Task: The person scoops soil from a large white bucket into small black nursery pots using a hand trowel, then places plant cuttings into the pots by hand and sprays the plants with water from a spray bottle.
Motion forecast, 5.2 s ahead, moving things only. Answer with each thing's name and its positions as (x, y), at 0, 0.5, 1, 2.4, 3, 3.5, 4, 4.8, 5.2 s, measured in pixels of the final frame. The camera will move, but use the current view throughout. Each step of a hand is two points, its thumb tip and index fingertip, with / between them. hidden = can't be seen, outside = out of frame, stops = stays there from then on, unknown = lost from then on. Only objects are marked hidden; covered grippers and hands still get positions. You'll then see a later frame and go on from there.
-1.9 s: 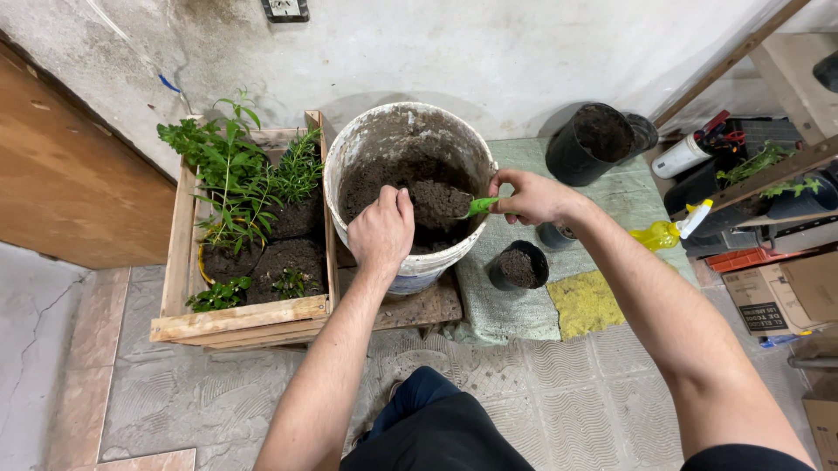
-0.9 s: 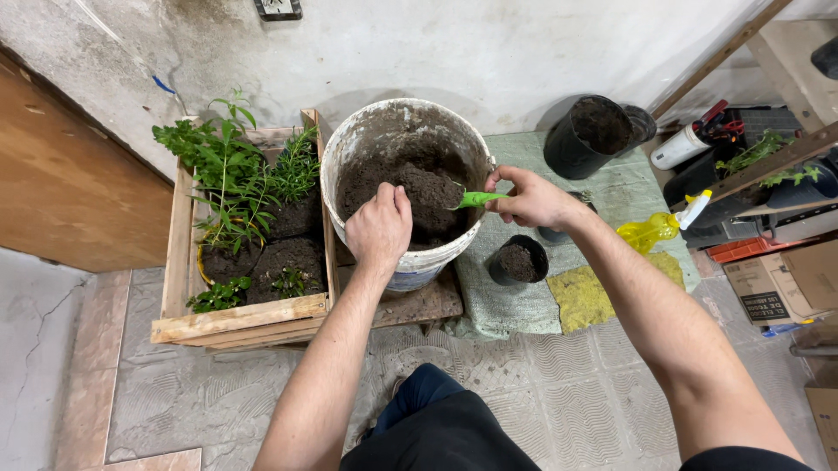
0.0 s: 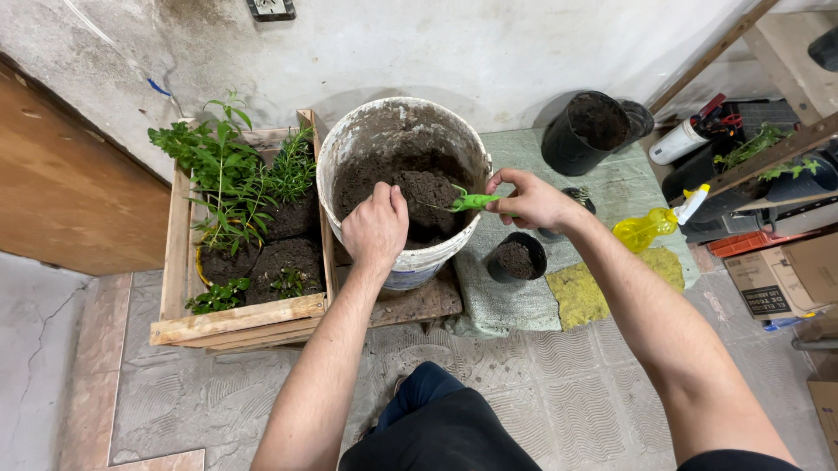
green hand trowel: (462, 201) (496, 193) (586, 260) (559, 273) (559, 272) (557, 271) (555, 267) (559, 265) (558, 255)
right hand: (488, 206)/(487, 194) (531, 207)/(530, 189) (615, 281)/(617, 264) (573, 278)/(579, 271) (573, 277)/(578, 270) (570, 277)/(576, 269) (568, 266)/(572, 259) (572, 259)/(576, 254) (571, 260)/(570, 248)

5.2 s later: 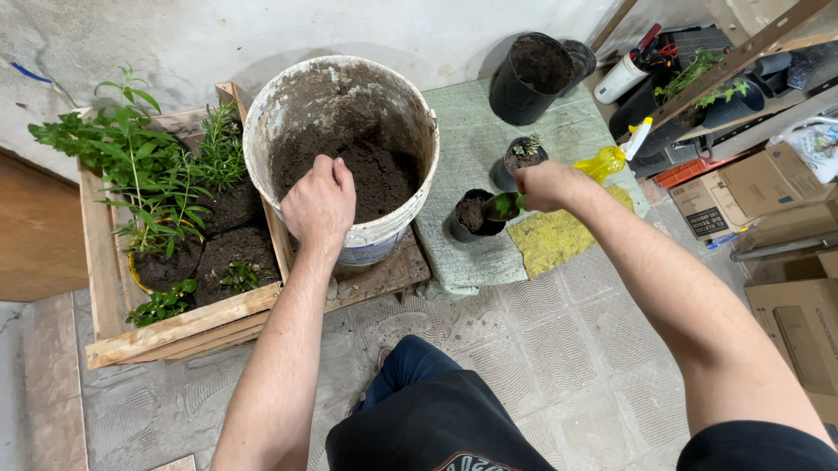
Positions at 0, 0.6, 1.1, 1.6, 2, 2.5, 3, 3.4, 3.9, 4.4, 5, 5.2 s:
green hand trowel: (512, 204) (515, 205) (519, 209) (508, 209) (508, 208) (500, 208) (501, 207) (490, 193) (505, 205) (493, 192) (500, 205) (506, 204)
right hand: (524, 207)/(523, 195) (544, 230)/(530, 213) (546, 224)/(530, 215) (535, 220)/(519, 217) (527, 202)/(525, 204) (520, 205)/(513, 206) (515, 197)/(516, 201) (514, 189)/(514, 193) (521, 199)/(516, 200) (512, 191)/(508, 191) (519, 201)/(512, 200) (523, 192)/(519, 192)

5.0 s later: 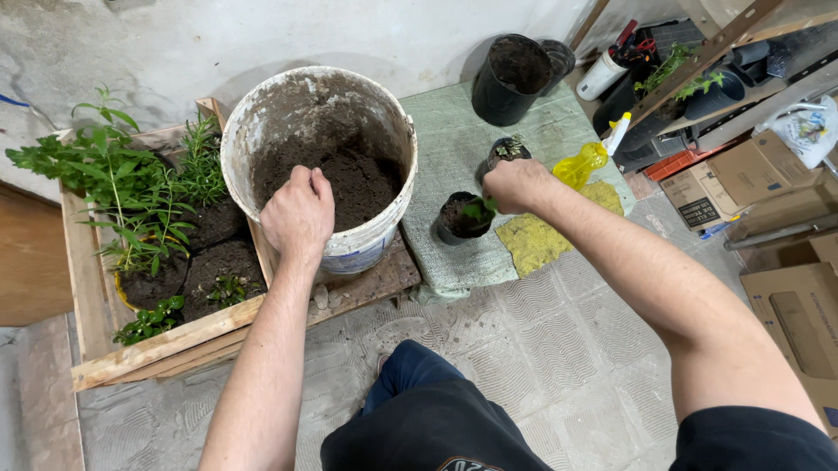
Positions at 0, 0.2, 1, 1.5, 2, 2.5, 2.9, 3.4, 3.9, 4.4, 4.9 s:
green hand trowel: (483, 207) (489, 206) (475, 191) (489, 190) (397, 131) (338, 169) (333, 169) (325, 164) (360, 177) (305, 191) (293, 169)
left hand: (315, 173)/(309, 190) (315, 173)/(309, 190) (315, 173)/(309, 191) (318, 173)/(310, 191) (313, 177)/(309, 193) (314, 173)/(310, 193) (313, 174)/(310, 192) (309, 173)/(310, 192) (301, 175)/(307, 188) (331, 192)/(321, 209) (325, 193)/(319, 209)
right hand: (502, 202)/(495, 201) (505, 193)/(501, 193) (496, 186)/(495, 190) (508, 190)/(501, 190) (423, 129)/(412, 130) (353, 164)/(357, 162) (358, 171)/(364, 175) (339, 144)/(351, 147) (360, 159)/(372, 163) (327, 182)/(338, 184) (310, 170)/(321, 172)

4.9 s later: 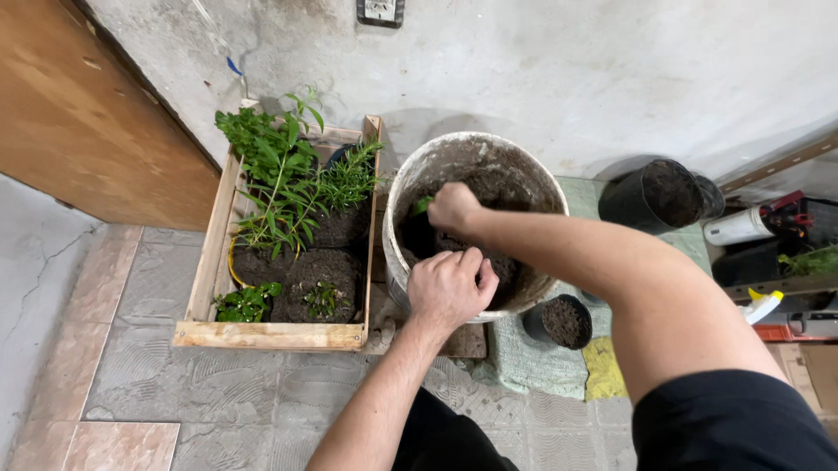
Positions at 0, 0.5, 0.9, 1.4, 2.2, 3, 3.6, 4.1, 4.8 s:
green hand trowel: (424, 204) (455, 180) (482, 237) hidden hidden (540, 259) (540, 257) (552, 245) (535, 256)
left hand: (483, 264)/(471, 277) (483, 263)/(473, 275) (485, 265)/(475, 277) (481, 262)/(470, 277) (479, 258)/(467, 276) (476, 254)/(463, 271) (474, 255)/(460, 270) (474, 255)/(457, 270) (468, 254)/(451, 268)
right hand: (439, 212)/(446, 217) (491, 183)/(495, 187) (517, 216)/(518, 218) (477, 228)/(486, 232) (475, 259)/(486, 258) (565, 266)/(567, 258) (571, 271)/(574, 261) (582, 260)/(584, 248) (557, 268)/(548, 247)

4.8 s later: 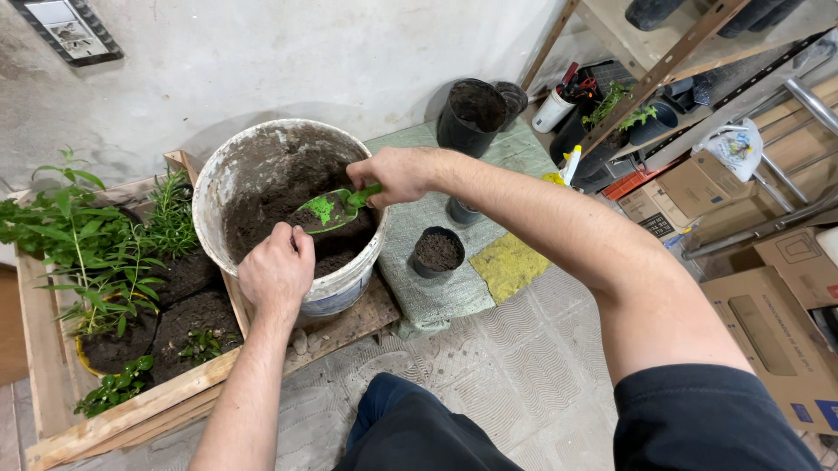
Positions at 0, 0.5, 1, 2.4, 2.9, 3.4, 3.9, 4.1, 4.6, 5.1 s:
green hand trowel: (348, 203) (324, 205) (292, 225) (369, 197) (364, 185) (367, 180) (425, 189) (472, 210) (481, 239) (475, 238)
right hand: (369, 203)/(357, 190) (340, 200)/(332, 190) (302, 224)/(307, 224) (401, 192)/(400, 184) (399, 180)/(397, 173) (406, 175)/(404, 167) (468, 188)/(463, 178) (512, 209)/(509, 201) (497, 240)/(500, 232) (486, 241)/(485, 231)

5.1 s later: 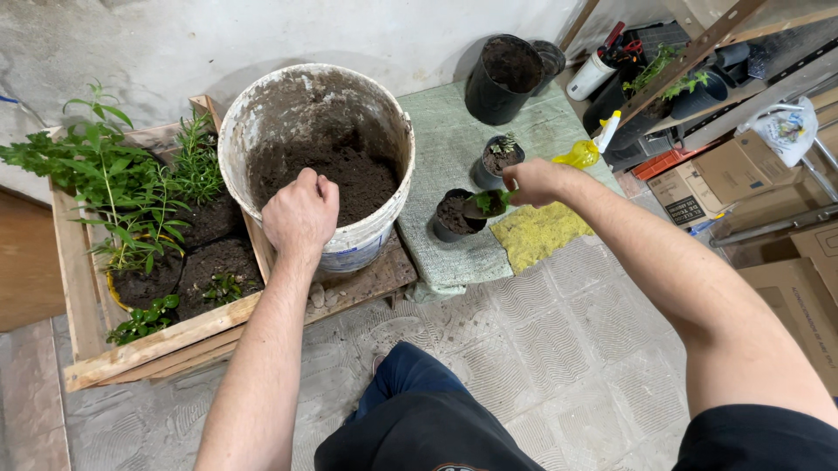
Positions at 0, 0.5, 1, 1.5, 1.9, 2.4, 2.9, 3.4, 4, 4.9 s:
green hand trowel: (499, 200) (498, 204) (494, 203) (511, 176) (376, 87) (296, 154) (315, 179) (337, 164) (396, 153) (388, 153)
right hand: (511, 203)/(510, 194) (509, 211)/(507, 199) (507, 207)/(501, 198) (546, 176)/(537, 168) (422, 96)/(411, 72) (319, 151)/(321, 149) (331, 177)/(344, 171) (348, 159)/(371, 157) (423, 147)/(444, 157) (418, 147)/(437, 158)

